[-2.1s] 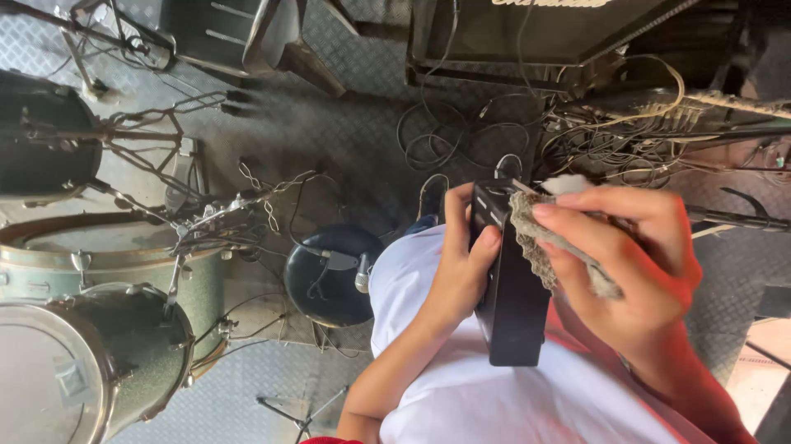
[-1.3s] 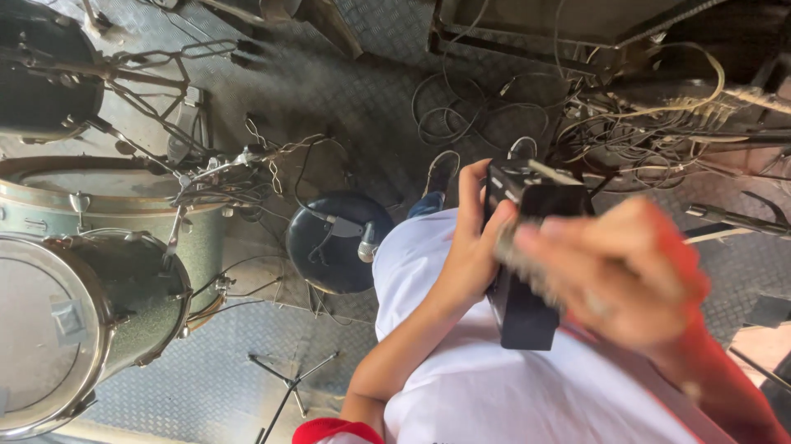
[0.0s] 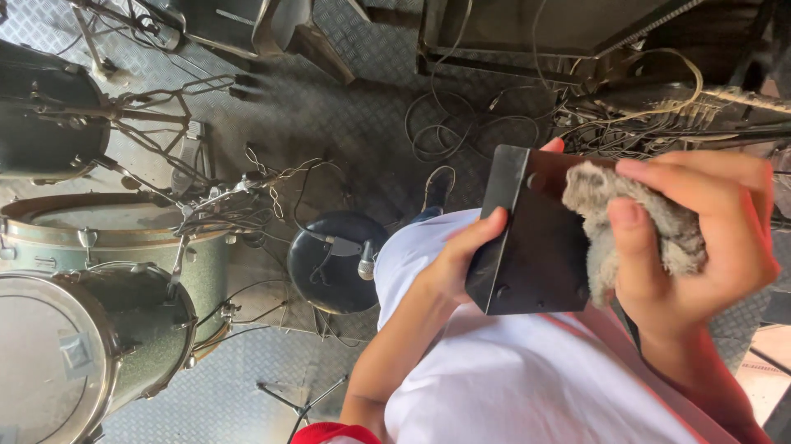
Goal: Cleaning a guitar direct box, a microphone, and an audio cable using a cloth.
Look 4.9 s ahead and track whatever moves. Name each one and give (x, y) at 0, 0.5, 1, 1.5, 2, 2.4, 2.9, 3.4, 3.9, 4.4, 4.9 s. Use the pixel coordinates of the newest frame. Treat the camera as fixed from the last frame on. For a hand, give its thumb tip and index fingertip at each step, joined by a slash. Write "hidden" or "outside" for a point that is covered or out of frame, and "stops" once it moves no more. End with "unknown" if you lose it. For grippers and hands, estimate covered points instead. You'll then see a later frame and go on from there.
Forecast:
black guitar direct box: (539, 232) (543, 245) (545, 253) (523, 245) (515, 217) (525, 220) (500, 202) (497, 199) (494, 220) (492, 231) (510, 230)
gray cleaning cloth: (630, 228) (546, 225) (572, 228) (498, 196) (584, 215) (581, 213) (539, 242) (557, 253) (564, 220) (538, 162) (592, 184)
left hand: (494, 215)/(531, 222) (481, 234)/(502, 189) (507, 281)/(529, 194) (474, 262)/(498, 180) (450, 217)/(492, 149) (483, 223)/(499, 155) (468, 217)/(470, 136) (463, 217)/(473, 136) (499, 224)/(467, 176) (509, 229)/(466, 195) (499, 211)/(426, 145)
right hand: (612, 203)/(631, 169) (560, 224)/(540, 219) (564, 222)/(547, 183) (514, 195)/(485, 169) (484, 265)/(457, 249) (509, 244)/(482, 232) (505, 286)/(477, 272) (540, 276)/(517, 264) (540, 200)/(550, 181) (512, 199)/(500, 198) (575, 182)/(618, 152)

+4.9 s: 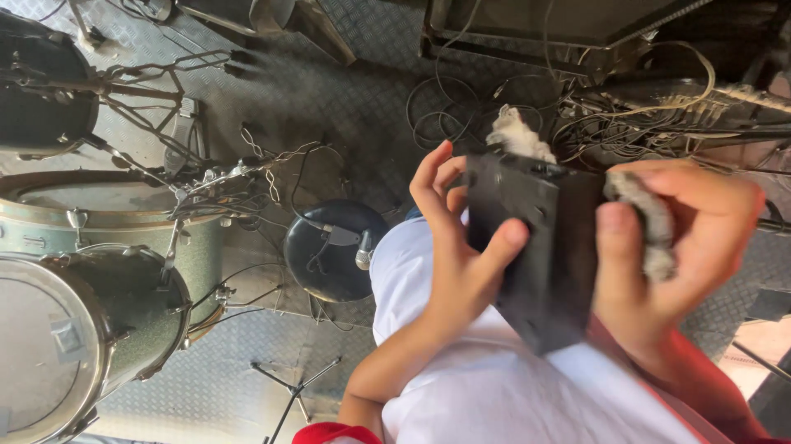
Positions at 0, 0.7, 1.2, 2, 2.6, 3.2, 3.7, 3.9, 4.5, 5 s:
black guitar direct box: (534, 249) (511, 248) (497, 240) (530, 273) (533, 326) (538, 312) (522, 295) (538, 306) (553, 317) (535, 323)
gray cleaning cloth: (630, 210) (554, 294) (669, 238) (650, 258) (613, 296) (611, 336) (674, 212) (654, 200) (623, 223) (570, 244)
left hand: (525, 229)/(447, 149) (506, 231)/(500, 149) (443, 247)/(501, 194) (508, 368)/(543, 178) (478, 385)/(581, 242) (471, 374)/(576, 227) (446, 336)/(583, 222) (453, 333)/(567, 233) (438, 275)/(463, 239) (457, 361)/(475, 337)
right hand: (612, 206)/(663, 177) (525, 364)/(501, 348) (778, 193)/(747, 189) (636, 271)/(645, 229) (582, 341)/(560, 333) (589, 359)/(562, 340) (711, 235)/(736, 224) (682, 293)/(666, 261) (631, 297)/(600, 271) (583, 287)/(551, 263)

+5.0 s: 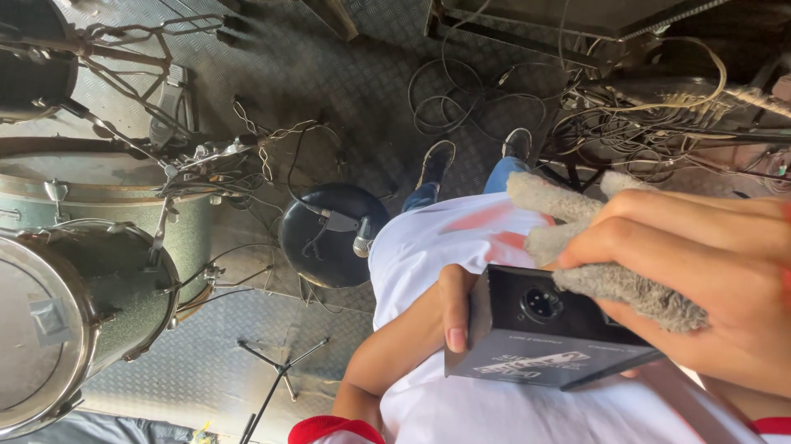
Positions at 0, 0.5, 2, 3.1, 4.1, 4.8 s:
black guitar direct box: (551, 328) (553, 328) (582, 324) (594, 341) (599, 339) (586, 306)
gray cleaning cloth: (599, 253) (600, 231) (666, 246) (575, 235) (583, 228) (650, 242)
left hand: (468, 364)/(490, 342) (463, 339)/(493, 331) (557, 344)/(533, 266) (588, 349)/(541, 219) (585, 336)/(544, 227) (588, 351)/(546, 264)
right hand: (609, 297)/(580, 273) (597, 276)/(557, 257) (664, 305)/(640, 262) (598, 310)/(558, 263) (657, 288)/(589, 266) (679, 324)/(641, 276)

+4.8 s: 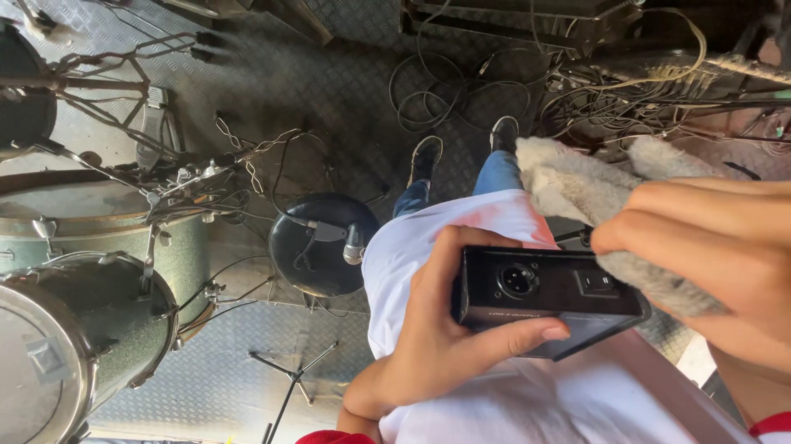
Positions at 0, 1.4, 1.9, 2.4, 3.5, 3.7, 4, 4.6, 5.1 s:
black guitar direct box: (550, 296) (583, 322) (591, 357) (551, 290) (476, 259) (475, 258) (492, 253) (495, 255) (495, 225)
gray cleaning cloth: (618, 222) (543, 206) (505, 210) (600, 147) (575, 204) (560, 192) (573, 203) (637, 232) (628, 210)
left hand: (555, 341)/(509, 256) (582, 356)/(577, 256) (576, 383)/(579, 305) (549, 336)/(515, 257) (500, 259)/(488, 231) (501, 261)/(489, 234) (523, 274)/(476, 235) (518, 290)/(458, 237) (435, 196)/(443, 191)
right hand: (655, 303)/(611, 258) (600, 256)/(535, 236) (554, 317)/(498, 304) (619, 173)/(643, 122) (564, 216)/(538, 191) (563, 216)/(543, 193) (573, 221)/(570, 179) (626, 244)/(642, 189) (617, 196)/(604, 166)

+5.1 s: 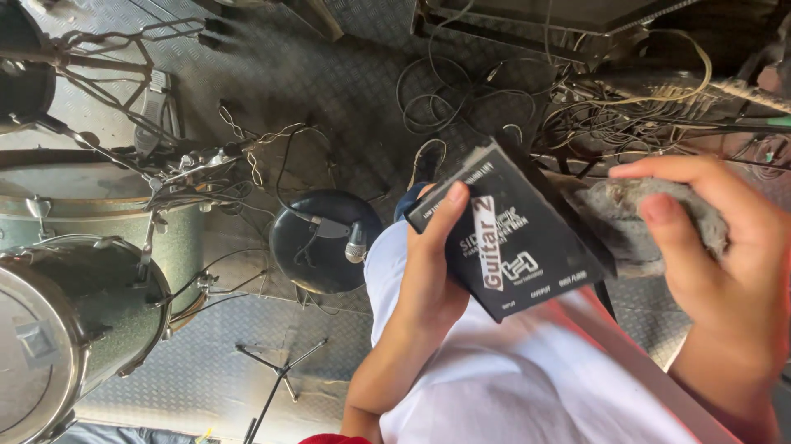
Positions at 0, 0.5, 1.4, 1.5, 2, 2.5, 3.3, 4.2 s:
black guitar direct box: (510, 228) (514, 231) (520, 226) (515, 221) (504, 211) (512, 212) (533, 258) (575, 302)
gray cleaning cloth: (645, 222) (640, 218) (651, 213) (650, 225) (607, 174) (608, 257) (586, 193) (612, 224)
left hand: (454, 195)/(460, 191) (473, 236)/(462, 198) (504, 259)/(464, 200) (510, 264)/(461, 201) (453, 212)/(475, 186) (456, 218)/(480, 193) (538, 287)/(565, 179) (577, 354)/(521, 268)
right hand: (637, 207)/(624, 177) (654, 232)/(610, 175) (624, 236)/(651, 217) (617, 230)/(633, 208) (629, 211)/(627, 137) (603, 252)/(581, 159) (552, 288)/(552, 223) (667, 286)/(645, 273)

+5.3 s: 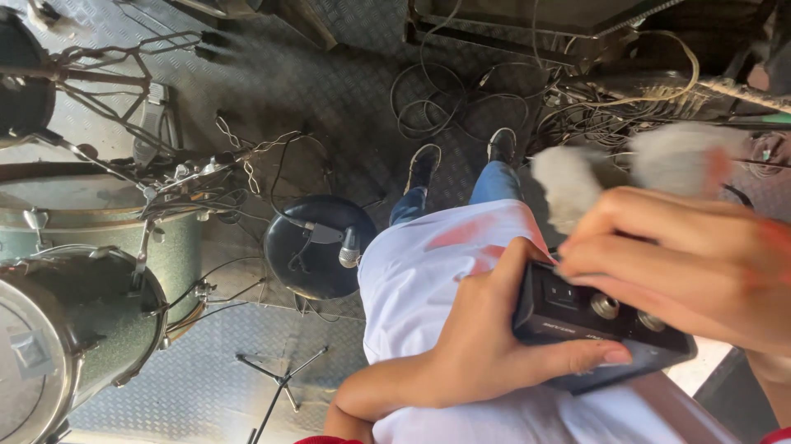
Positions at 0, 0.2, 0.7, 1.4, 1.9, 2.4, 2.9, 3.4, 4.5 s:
black guitar direct box: (601, 327) (607, 333) (593, 341) (597, 368) (588, 323) (544, 283) (526, 294) (549, 318) (555, 369)
gray cleaning cloth: (618, 185) (517, 206) (570, 172) (524, 201) (574, 176) (550, 209) (591, 191) (633, 211) (631, 286)
left hand: (608, 360)/(557, 271) (607, 369)/(574, 267) (593, 384)/(582, 273) (582, 404)/(576, 319) (586, 372)/(551, 282) (559, 331)/(498, 259) (545, 340)/(479, 271) (558, 384)/(497, 291) (558, 422)/(515, 337)
right hand: (586, 278)/(577, 270) (571, 277)/(552, 264) (563, 281)/(543, 275) (552, 307)/(546, 298) (652, 238)/(651, 214) (582, 258)/(562, 242) (596, 287)/(572, 274) (642, 321)/(595, 304) (668, 398)/(642, 374)

